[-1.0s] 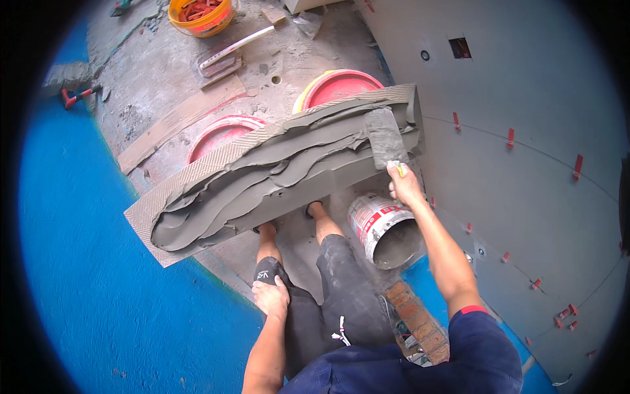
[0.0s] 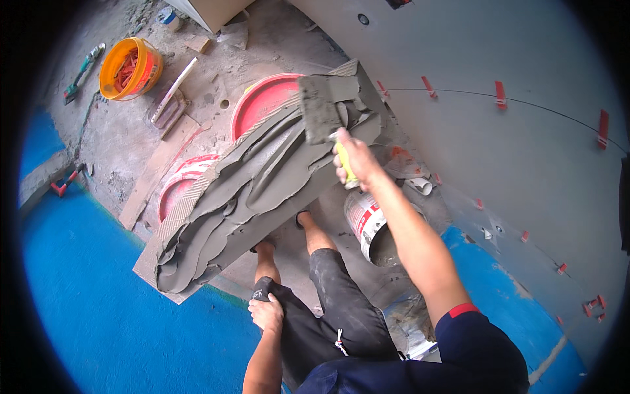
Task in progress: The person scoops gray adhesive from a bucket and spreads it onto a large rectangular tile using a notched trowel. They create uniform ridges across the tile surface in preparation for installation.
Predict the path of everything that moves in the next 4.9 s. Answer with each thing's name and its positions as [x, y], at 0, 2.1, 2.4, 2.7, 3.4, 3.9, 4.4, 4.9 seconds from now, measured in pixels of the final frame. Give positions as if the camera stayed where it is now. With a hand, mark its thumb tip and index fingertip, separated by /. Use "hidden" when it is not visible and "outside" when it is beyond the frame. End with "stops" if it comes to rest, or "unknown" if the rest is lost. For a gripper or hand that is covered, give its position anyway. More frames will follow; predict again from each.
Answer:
flat trowel with yellow-green handle: [324, 118] [343, 129] [231, 225] [223, 197] [211, 224] [312, 196] [265, 235] [369, 136]
left hand: [270, 295]/[254, 305] [276, 298]/[258, 307] [277, 300]/[258, 307] [276, 302]/[260, 309] [272, 304]/[258, 310] [268, 307]/[256, 312] [274, 308]/[260, 314] [276, 306]/[261, 312]
right hand: [342, 128]/[336, 151] [359, 143]/[356, 161] [252, 236]/[251, 252] [238, 224]/[256, 213] [231, 247]/[245, 233] [332, 206]/[328, 225] [283, 263]/[297, 251] [391, 148]/[391, 166]

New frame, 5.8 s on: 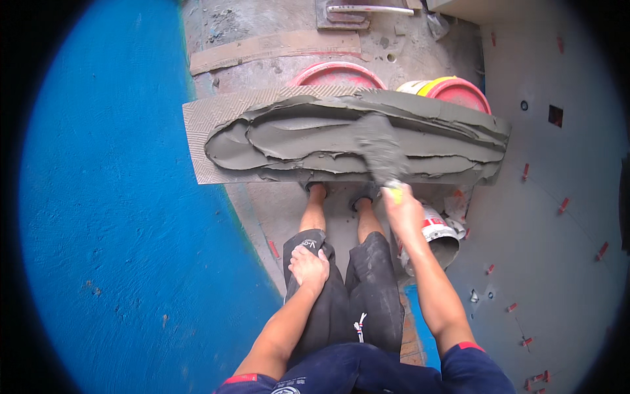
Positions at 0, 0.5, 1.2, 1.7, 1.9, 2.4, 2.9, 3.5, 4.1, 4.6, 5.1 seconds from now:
flat trowel with yellow-green handle: [384, 158] [376, 121] [390, 120] [313, 140] [269, 160] [345, 79] [261, 122] [293, 147] [301, 147] [311, 180] [259, 169]
left hand: [321, 252]/[297, 248] [316, 252]/[296, 250] [314, 249]/[294, 247] [319, 247]/[297, 245] [320, 248]/[298, 246] [321, 247]/[299, 246] [321, 246]/[301, 246] [324, 249]/[306, 251] [326, 254]/[310, 257] [326, 255]/[309, 257] [329, 256]/[314, 260]
right hand: [382, 190]/[395, 190] [376, 152]/[391, 152] [400, 146]/[408, 147] [331, 167]/[322, 182] [282, 185]/[290, 191] [360, 113]/[375, 105] [285, 129]/[301, 124] [311, 165]/[312, 178] [318, 172]/[338, 161] [320, 214]/[322, 207] [288, 204]/[290, 193]

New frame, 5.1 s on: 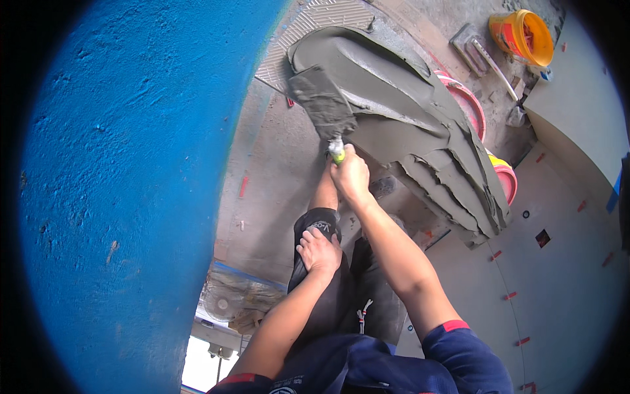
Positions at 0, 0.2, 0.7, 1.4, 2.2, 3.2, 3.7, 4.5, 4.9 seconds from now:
flat trowel with yellow-green handle: [326, 110] [297, 137] [380, 169] [311, 108] [346, 61] [397, 19] [348, 26] outside [287, 65]
right hand: [333, 166]/[342, 157] [318, 179]/[324, 169] [373, 209]/[377, 195] [313, 158]/[319, 151] [373, 98]/[392, 88] [415, 43]/[427, 52] [375, 45]/[375, 63] [351, 10]/[370, 6] [317, 74]/[332, 70]

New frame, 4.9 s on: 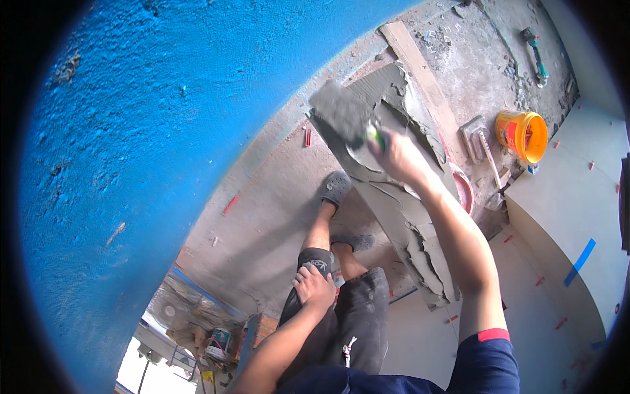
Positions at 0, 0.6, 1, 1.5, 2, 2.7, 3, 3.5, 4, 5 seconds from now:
flat trowel with yellow-green handle: [346, 118] [415, 101] [436, 132] [419, 243] [335, 144] [350, 158] [406, 224] [348, 139] [421, 255] [365, 221]
left hand: [328, 276]/[309, 270] [326, 276]/[309, 271] [325, 276]/[305, 267] [320, 271]/[299, 260] [317, 269]/[299, 255] [322, 270]/[303, 252] [318, 270]/[298, 257] [316, 271]/[303, 254] [312, 266]/[294, 254] [290, 260]/[283, 246]
right hand: [371, 139]/[379, 137] [417, 124]/[415, 134] [422, 157]/[427, 163] [408, 259]/[392, 260] [322, 182]/[326, 187] [325, 186]/[311, 193] [388, 252]/[389, 252] [329, 173]/[333, 176] [408, 269]/[398, 269] [340, 253]/[344, 252]

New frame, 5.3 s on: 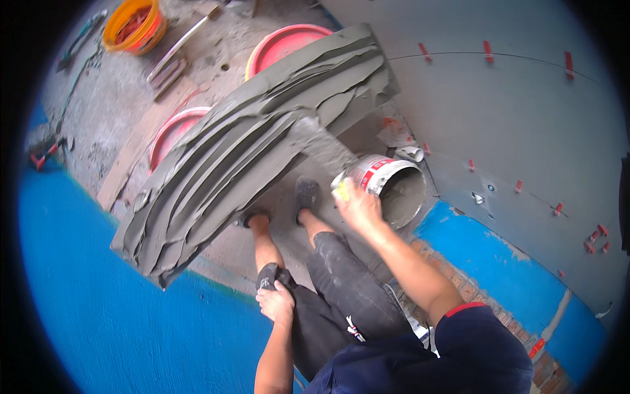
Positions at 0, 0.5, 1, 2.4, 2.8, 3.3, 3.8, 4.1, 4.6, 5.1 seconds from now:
flat trowel with yellow-green handle: [326, 154] [381, 121] [300, 175] [393, 61] [250, 147] [311, 107] [207, 188] [220, 182] [194, 210] [247, 193]
right hand: [336, 196]/[349, 184] [402, 135]/[391, 153] [318, 209]/[329, 199] [404, 68]/[402, 82] [262, 164]/[264, 175] [330, 140]/[342, 126] [218, 211]/[229, 215] [251, 211]/[259, 196] [202, 238]/[209, 244] [260, 229]/[275, 217]

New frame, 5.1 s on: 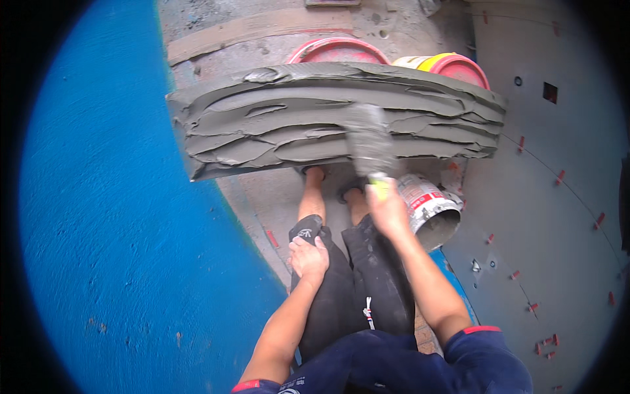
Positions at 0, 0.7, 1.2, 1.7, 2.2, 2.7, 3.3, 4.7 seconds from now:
flat trowel with yellow-green handle: [372, 151] [224, 191] [384, 167] [490, 164] [491, 182] [404, 250] [510, 150] [479, 170]
left hand: [317, 239]/[297, 243] [321, 242]/[301, 245] [320, 243]/[300, 248] [318, 241]/[299, 245] [320, 242]/[301, 246] [317, 239]/[298, 241] [318, 245]/[300, 247] [320, 250]/[302, 254]
right hand: [366, 187]/[378, 185] [235, 232]/[246, 222] [377, 212]/[389, 205] [476, 183]/[482, 185] [479, 191]/[480, 195] [402, 261]/[392, 267] [501, 181]/[504, 176] [475, 204]/[473, 197]

